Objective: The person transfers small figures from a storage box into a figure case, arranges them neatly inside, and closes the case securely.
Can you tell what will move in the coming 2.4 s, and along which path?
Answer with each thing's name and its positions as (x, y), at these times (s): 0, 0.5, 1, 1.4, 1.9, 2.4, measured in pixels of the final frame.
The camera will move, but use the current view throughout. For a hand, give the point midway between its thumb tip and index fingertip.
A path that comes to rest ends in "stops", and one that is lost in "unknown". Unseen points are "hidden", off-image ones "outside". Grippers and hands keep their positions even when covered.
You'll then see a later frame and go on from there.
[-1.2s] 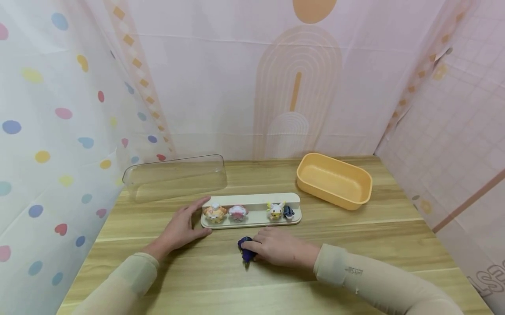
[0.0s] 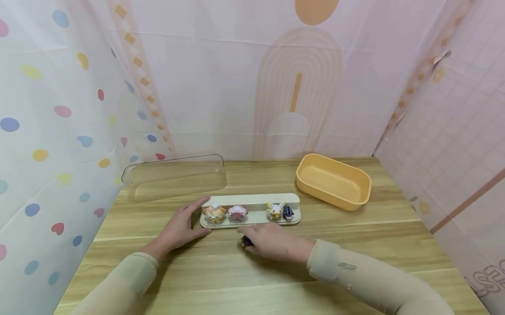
dark blue-purple figure: (246, 242) (251, 228) (253, 223) (250, 214) (251, 211) (254, 211)
right hand: (230, 237) (238, 225) (240, 217) (242, 199) (240, 201) (241, 206)

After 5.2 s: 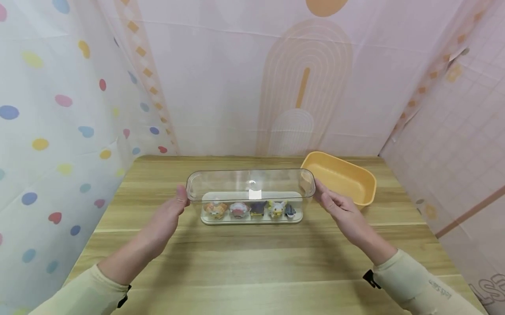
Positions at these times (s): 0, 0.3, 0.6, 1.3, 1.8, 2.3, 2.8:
left hand: (177, 190) (180, 191) (183, 193) (186, 192) (187, 192) (190, 193) (194, 194)
right hand: (305, 185) (305, 190) (303, 191) (300, 189) (299, 189) (296, 195) (293, 192)

